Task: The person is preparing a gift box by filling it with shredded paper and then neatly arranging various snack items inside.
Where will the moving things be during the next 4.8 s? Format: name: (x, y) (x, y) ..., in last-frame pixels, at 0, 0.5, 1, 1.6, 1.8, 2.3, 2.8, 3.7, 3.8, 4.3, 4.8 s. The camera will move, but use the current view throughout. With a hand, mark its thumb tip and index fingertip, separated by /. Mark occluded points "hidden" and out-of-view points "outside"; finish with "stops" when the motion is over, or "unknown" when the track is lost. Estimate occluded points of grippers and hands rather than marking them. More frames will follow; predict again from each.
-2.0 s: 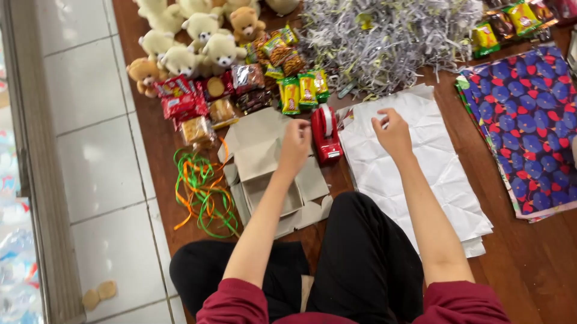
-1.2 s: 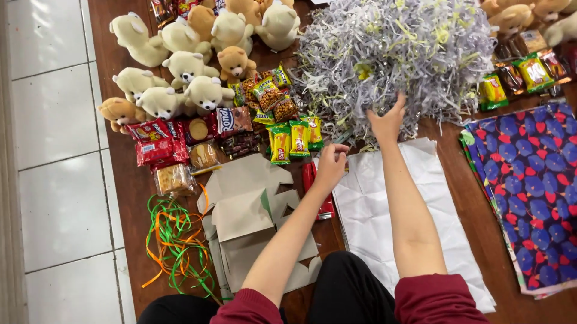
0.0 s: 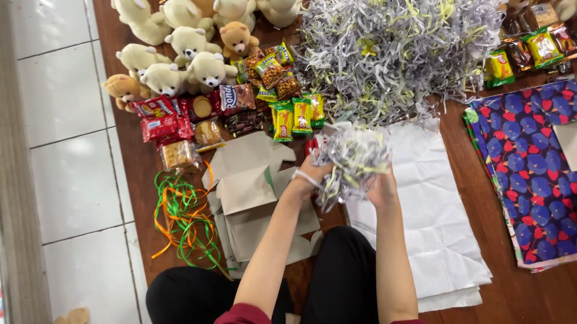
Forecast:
clump of shredded paper: (352, 162) (263, 244) (239, 255) (255, 233) (251, 239) (247, 244) (249, 248) (249, 254) (245, 251) (248, 250) (254, 250)
tuft of paper strips: hidden hidden hidden hidden hidden hidden hidden hidden hidden (272, 259) (311, 260)
left hand: (338, 167)/(334, 155) (254, 236)/(243, 233) (222, 273)/(211, 256) (257, 254)/(255, 235) (250, 259)/(251, 240) (225, 267)/(234, 242) (253, 248)/(257, 235) (256, 258)/(247, 235) (276, 264)/(261, 231) (267, 246)/(268, 241) (256, 252)/(256, 242)
right hand: (390, 157)/(372, 155) (290, 240)/(286, 227) (251, 261)/(268, 230) (266, 254)/(256, 236) (262, 253)/(257, 241) (264, 259)/(257, 236) (255, 263)/(253, 247) (271, 259)/(270, 253) (263, 264)/(259, 260) (276, 259)/(275, 259) (326, 254)/(323, 246)

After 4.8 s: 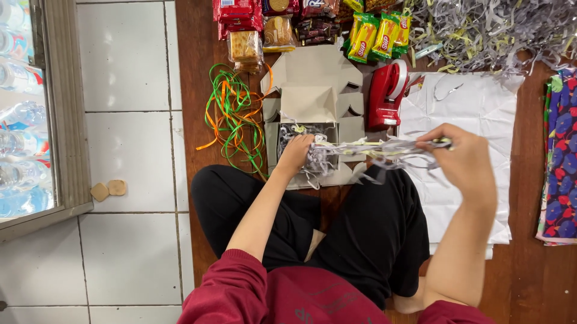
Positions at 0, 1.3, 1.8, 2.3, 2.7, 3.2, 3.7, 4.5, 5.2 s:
clump of shredded paper: (307, 148) (304, 134) (311, 138) (307, 142) (305, 141) (309, 147) (309, 142) stops
left hand: (309, 150)/(312, 141) (328, 161)/(326, 139) (293, 155)/(314, 138) (281, 161)/(283, 141) (286, 177)/(288, 156) (285, 180)/(289, 159) (283, 180)/(283, 155) (281, 176)/(290, 159) (303, 148)/(317, 138)
right hand: (422, 147)/(420, 139) outside (453, 47)/(466, 22) (300, 164)/(292, 150) (296, 148)/(294, 139) (329, 162)/(353, 122) (294, 161)/(294, 145) (333, 142)/(331, 131) (322, 159)/(326, 128)

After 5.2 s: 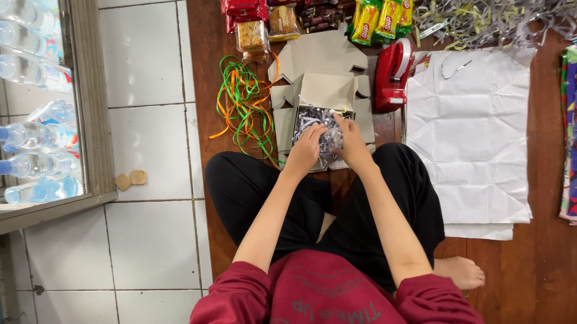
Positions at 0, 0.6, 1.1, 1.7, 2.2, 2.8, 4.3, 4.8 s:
small open cardboard box: (324, 127) (323, 126) (323, 128) (325, 118) (328, 110) (321, 116) stops
clump of shredded paper: (322, 133) (324, 130) (322, 135) (324, 126) (328, 118) (321, 123) stops
tuft of paper strips: hidden (340, 120) (415, 94) hidden hidden hidden hidden hidden
left hand: (313, 140)/(326, 129) (326, 142)/(329, 132) (321, 141)/(326, 130) (324, 138)/(329, 120) (322, 127)/(321, 112) (294, 132)/(290, 123) (294, 144)/(300, 133) (294, 144)/(299, 133)
right hand: (332, 151)/(335, 120) (348, 124)/(345, 125) (435, 80)/(435, 79) outside (416, 49)/(409, 39) (318, 128)/(313, 122) (319, 160)/(313, 162) (354, 151)/(345, 153)

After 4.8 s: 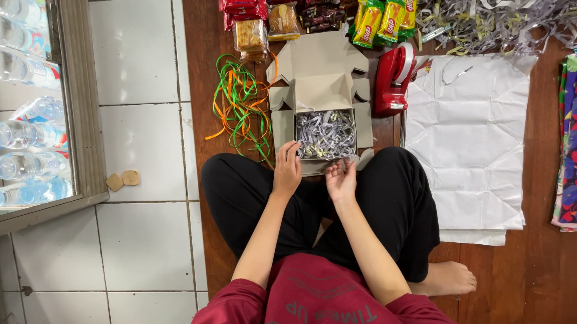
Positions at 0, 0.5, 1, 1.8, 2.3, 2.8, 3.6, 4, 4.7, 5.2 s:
left hand: (296, 155)/(301, 143) (308, 157)/(294, 137) (301, 155)/(296, 136) stops
right hand: (356, 159)/(346, 161) (348, 155)/(349, 155) (312, 138)/(306, 131) (317, 140)/(310, 135) (328, 175)/(329, 172) (332, 166)/(330, 160) (313, 165)/(314, 156) (318, 132)/(314, 123) (308, 153)/(307, 136) (306, 157)/(305, 134)

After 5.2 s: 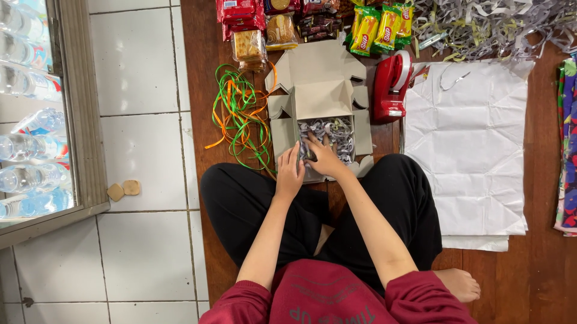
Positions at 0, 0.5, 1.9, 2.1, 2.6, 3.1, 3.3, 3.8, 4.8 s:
clump of shredded paper: (326, 140) (327, 140) (324, 133) (324, 134) (323, 135) (320, 168) stops
left hand: (300, 161)/(299, 142) (299, 158)/(297, 140) (318, 136)/(322, 123) (315, 140)/(318, 121) (319, 137)/(319, 121) (286, 168)/(287, 153) (293, 178)/(288, 160) (294, 180)/(294, 168) (295, 172)/(290, 154)
right hand: (304, 163)/(303, 139) (373, 151)/(387, 131) (328, 145)/(327, 119) (328, 150)/(322, 123) (325, 138)/(325, 125) (356, 160)/(355, 149) (350, 165)/(352, 152) (340, 168)/(349, 157) (346, 170)/(345, 158)

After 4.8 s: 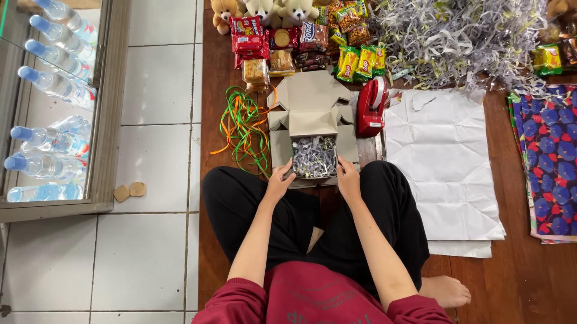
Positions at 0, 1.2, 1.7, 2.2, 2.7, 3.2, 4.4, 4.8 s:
small open cardboard box: (315, 151) (314, 156) (314, 156) (316, 152) (314, 140) (313, 141) (311, 141) (317, 131)
left hand: (295, 174)/(291, 159) (291, 168)/(288, 158) (291, 171)/(292, 153) (292, 169)/(285, 152) (293, 172)/(289, 152) (291, 175)/(293, 155) (291, 175)/(292, 153) (284, 169)/(281, 156)
right hand: (339, 165)/(338, 157) (336, 160)/(338, 159) (337, 160)/(338, 159) (340, 158)/(342, 156) (341, 157)/(340, 154) (337, 160)/(340, 157) (334, 156)/(336, 152) (341, 153)/(341, 144)

